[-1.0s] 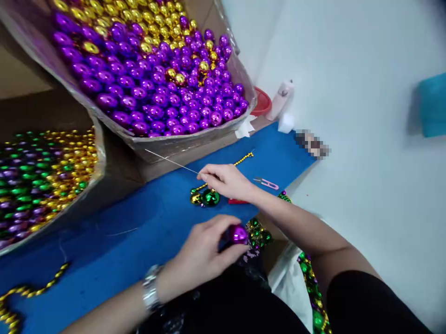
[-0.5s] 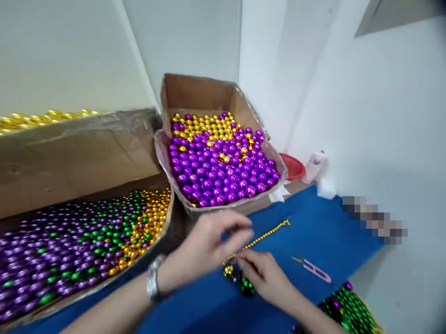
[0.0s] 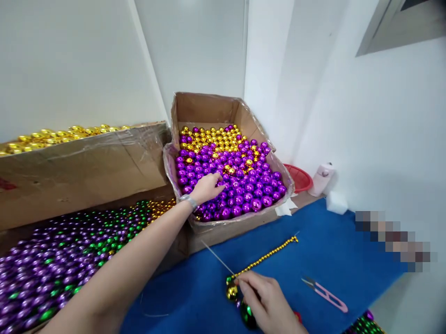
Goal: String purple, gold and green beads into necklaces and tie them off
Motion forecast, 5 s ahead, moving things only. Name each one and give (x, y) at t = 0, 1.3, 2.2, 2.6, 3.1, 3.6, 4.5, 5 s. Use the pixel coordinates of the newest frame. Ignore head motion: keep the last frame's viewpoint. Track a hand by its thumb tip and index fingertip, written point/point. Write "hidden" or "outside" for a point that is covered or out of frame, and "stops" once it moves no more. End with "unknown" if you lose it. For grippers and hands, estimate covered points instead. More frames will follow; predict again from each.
gold bead strand with large beads: (238, 297) outside outside outside outside outside (217, 322) (224, 306)
long beading needle: (217, 258) (201, 289) (198, 303) (184, 284) (179, 285) (176, 281) (192, 263) (203, 251)
large purple bead: hidden (170, 276) (172, 302) (201, 301) (196, 302) (194, 299) (209, 283) (220, 273)
small green bead: hidden hidden hidden hidden hidden (151, 270) (201, 274) (212, 263)
left hand: (225, 188)/(224, 183) (172, 286)/(173, 263) (176, 320)/(181, 287) (140, 256)/(145, 254) (156, 251)/(157, 249) (147, 270)/(157, 262) (206, 202)/(210, 200) (237, 174)/(237, 170)
right hand: (242, 284)/(237, 294) (223, 313)/(212, 308) (215, 324)/(205, 318) (215, 321)/(207, 315) (212, 319)/(202, 317) (209, 318)/(199, 317) (220, 297)/(214, 303) unknown

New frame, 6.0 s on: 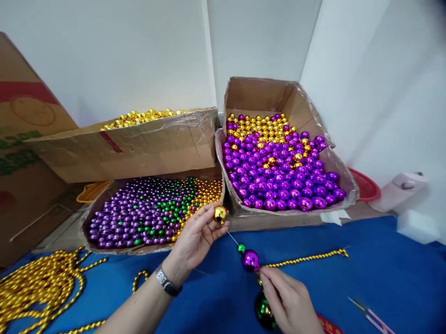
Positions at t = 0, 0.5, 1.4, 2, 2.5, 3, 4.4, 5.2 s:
gold bead strand with large beads: (264, 304) (256, 305) (253, 308) (253, 309) stops
long beading needle: (233, 239) (233, 244) (230, 252) (230, 253) (229, 255) stops
large purple bead: (250, 261) (246, 262) (243, 270) (244, 270) (242, 272) stops
small green bead: (241, 249) (237, 250) (235, 258) (235, 259) (234, 262) stops
large gold bead: (220, 215) (227, 233) (224, 242) (224, 245) stops
left hand: (216, 210)/(220, 203) (222, 235)/(224, 223) (216, 245)/(220, 233) (221, 251)/(220, 235) (216, 250)/(219, 235) stops
right hand: (267, 281)/(257, 277) (260, 282)/(252, 276) (256, 287)/(248, 283) (257, 289)/(249, 284) (255, 288)/(247, 289) stops

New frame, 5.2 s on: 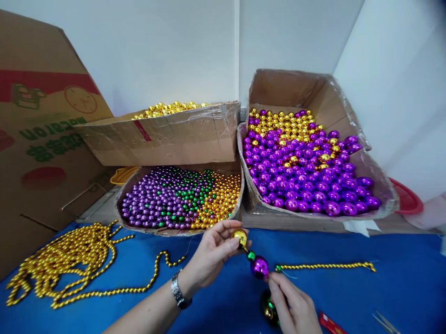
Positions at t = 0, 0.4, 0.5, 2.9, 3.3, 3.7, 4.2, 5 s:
gold bead strand with large beads: (269, 304) (269, 305) (269, 305) (288, 273) (280, 288) (277, 291) (275, 297) (261, 293)
long beading needle: (247, 250) (246, 250) (246, 250) (265, 215) (253, 222) (249, 228) (251, 236) (253, 252)
large purple bead: (259, 268) (259, 268) (259, 268) (282, 241) (271, 247) (266, 253) (263, 254) (263, 266)
small green bead: (251, 256) (250, 256) (251, 255) (274, 228) (262, 235) (258, 240) (255, 243) (256, 257)
large gold bead: (240, 239) (238, 240) (239, 239) (201, 204) stops
large gold bead: hidden hidden hidden (259, 187) (243, 203) (237, 207) (244, 225) (245, 242)
left hand: (239, 241)/(241, 227) (240, 241)/(242, 228) (240, 241)/(243, 227) (256, 184)/(262, 177) (241, 200)/(245, 193) (235, 206)/(238, 198) (248, 233)/(247, 215) (248, 251)/(250, 232)
right hand: (273, 285)/(264, 281) (273, 285)/(263, 283) (272, 285)/(262, 282) (297, 258)/(284, 256) (284, 267)/(275, 261) (281, 273)/(272, 266) (277, 271)/(268, 268) (272, 270)/(268, 255)

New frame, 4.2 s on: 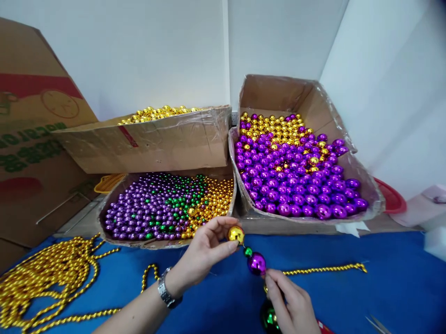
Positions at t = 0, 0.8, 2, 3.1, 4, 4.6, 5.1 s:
gold bead strand with large beads: (269, 312) (255, 307) (259, 303) (257, 295) (259, 314) (236, 296) (234, 294)
long beading needle: (244, 246) (246, 262) (222, 240) (234, 253) (229, 229) (212, 235) (214, 241)
large purple bead: (256, 264) (256, 277) (256, 273) (252, 273) (244, 288) (212, 291) (211, 289)
small green bead: (248, 252) (250, 267) (245, 262) (245, 264) (240, 276) (204, 281) (203, 278)
large gold bead: (236, 236) (236, 254) (232, 251) (237, 257) (234, 267) (205, 265) (203, 264)
small light purple bead: hidden hidden (211, 233) (230, 251) (221, 258) (214, 264) (213, 261)
left hand: (239, 244)/(238, 225) (239, 265)/(241, 242) (210, 229)/(213, 227) (227, 243)/(227, 242) (227, 217)/(225, 220) (206, 207)/(205, 211) (202, 216)/(202, 220)
right hand: (270, 283)/(262, 279) (265, 281)/(262, 265) (269, 283)/(265, 264) (265, 273)/(256, 258) (233, 251)/(228, 250) (231, 254)/(224, 245) (223, 261)/(226, 260)

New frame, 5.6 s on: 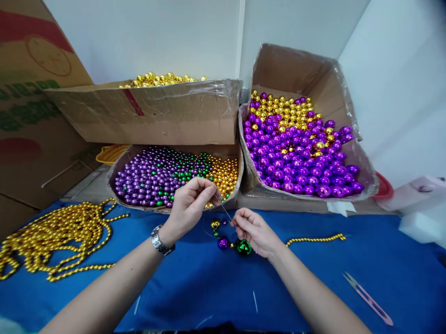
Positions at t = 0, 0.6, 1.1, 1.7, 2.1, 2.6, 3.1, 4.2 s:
left hand: (215, 188)/(216, 193) (214, 193)/(215, 194) (212, 189)/(213, 192) (210, 186)/(207, 189) (209, 188)/(208, 191) (212, 194)/(211, 197) (210, 194)/(209, 196) (202, 193)/(201, 195)
right hand: (237, 217)/(236, 221) (235, 223)/(230, 217) (237, 221)/(232, 219) (236, 231)/(234, 220) (235, 229)/(234, 220) (237, 222)/(235, 217) (242, 218)/(241, 218) (248, 205)/(240, 213)

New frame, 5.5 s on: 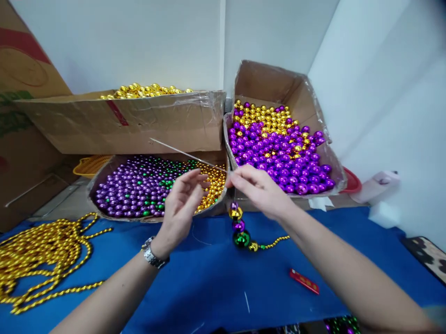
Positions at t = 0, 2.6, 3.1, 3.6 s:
gold bead strand with large beads: (242, 238) (238, 238) (239, 234) (268, 233)
large purple bead: (238, 225) hidden hidden (326, 223)
large gold bead: (236, 213) hidden hidden (317, 199)
small light purple bead: (234, 205) hidden hidden (314, 184)
left hand: (203, 188)/(201, 170) (283, 217)/(281, 215) (285, 218)/(278, 215) (271, 226)/(266, 218)

